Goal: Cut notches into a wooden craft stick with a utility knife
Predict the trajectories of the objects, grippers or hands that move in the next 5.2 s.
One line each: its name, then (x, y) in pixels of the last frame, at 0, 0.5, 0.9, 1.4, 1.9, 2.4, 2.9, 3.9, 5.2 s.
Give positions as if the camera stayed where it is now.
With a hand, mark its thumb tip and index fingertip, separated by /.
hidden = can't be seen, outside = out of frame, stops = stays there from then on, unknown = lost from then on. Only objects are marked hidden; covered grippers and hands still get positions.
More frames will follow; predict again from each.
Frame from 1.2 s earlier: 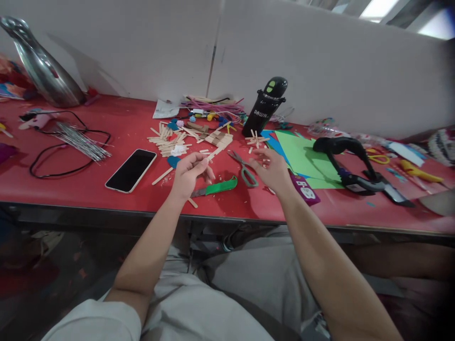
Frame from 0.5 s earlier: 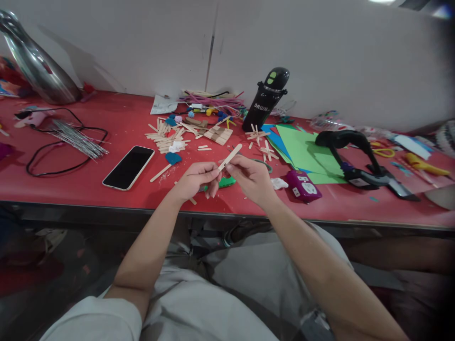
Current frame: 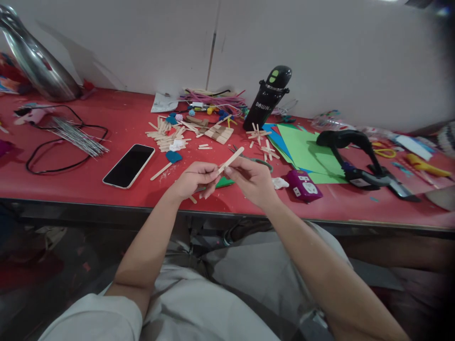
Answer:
wooden craft stick: (230, 160) (234, 162) (234, 163) (229, 172) (229, 174) (231, 174) (231, 175) (224, 170) (224, 166)
left hand: (229, 175)/(213, 185) (229, 173)/(216, 184) (228, 170)/(219, 181) (232, 165)/(215, 181) (232, 167)/(213, 184) (231, 166)/(212, 183) (230, 166)/(212, 184) (221, 168)/(220, 176) (221, 168)/(226, 167)
right hand: (221, 169)/(222, 175) (224, 170)/(223, 176) (227, 167)/(235, 158) (220, 176)/(221, 180) (219, 178)/(224, 182) (223, 180)/(224, 181) (225, 179)/(224, 182) (228, 163)/(226, 179) (229, 168)/(224, 167)

